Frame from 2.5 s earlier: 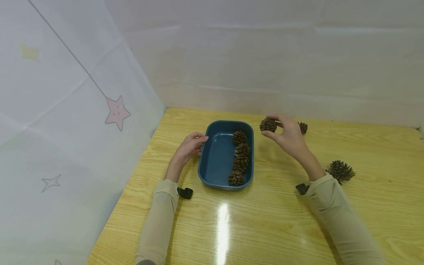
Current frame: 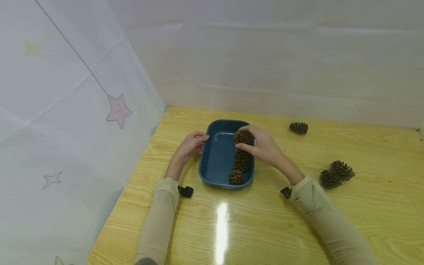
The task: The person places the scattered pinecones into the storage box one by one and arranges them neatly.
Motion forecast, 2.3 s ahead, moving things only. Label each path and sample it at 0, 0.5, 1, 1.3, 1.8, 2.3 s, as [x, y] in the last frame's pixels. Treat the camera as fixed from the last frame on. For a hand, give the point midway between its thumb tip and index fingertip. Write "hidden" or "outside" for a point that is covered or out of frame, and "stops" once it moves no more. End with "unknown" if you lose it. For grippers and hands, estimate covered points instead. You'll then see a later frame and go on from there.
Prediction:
round brown pinecone: [242, 140] [235, 149] [231, 157] [230, 159] [226, 165] [222, 171]
right hand: [231, 140] [224, 150] [220, 158] [219, 160] [216, 165] [215, 169]

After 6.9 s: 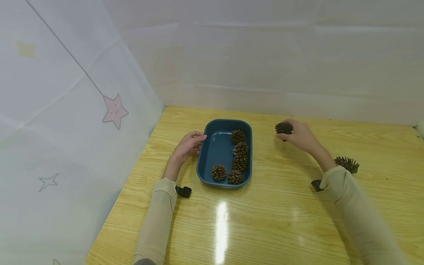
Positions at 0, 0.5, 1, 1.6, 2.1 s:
dark oblong pinecone: hidden [281, 131] [280, 130] [276, 130] [269, 130]

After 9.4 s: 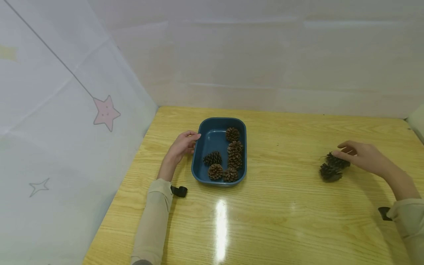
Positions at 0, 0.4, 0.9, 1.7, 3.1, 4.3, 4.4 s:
large spiky pinecone: [339, 160] [339, 159] [339, 159] [340, 154] [332, 144] [314, 134] [313, 133]
right hand: [330, 150] [326, 155] [326, 156] [327, 151] [322, 141] [305, 132] [303, 131]

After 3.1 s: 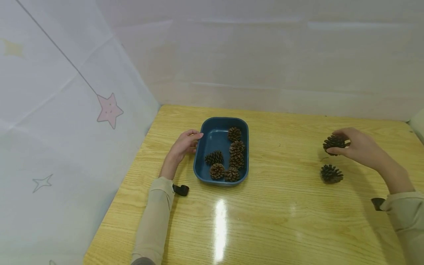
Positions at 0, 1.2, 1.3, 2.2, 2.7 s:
large spiky pinecone: [335, 145] [317, 135] [315, 134] [299, 128] [291, 125]
right hand: [324, 142] [308, 133] [306, 132] [290, 125] [282, 123]

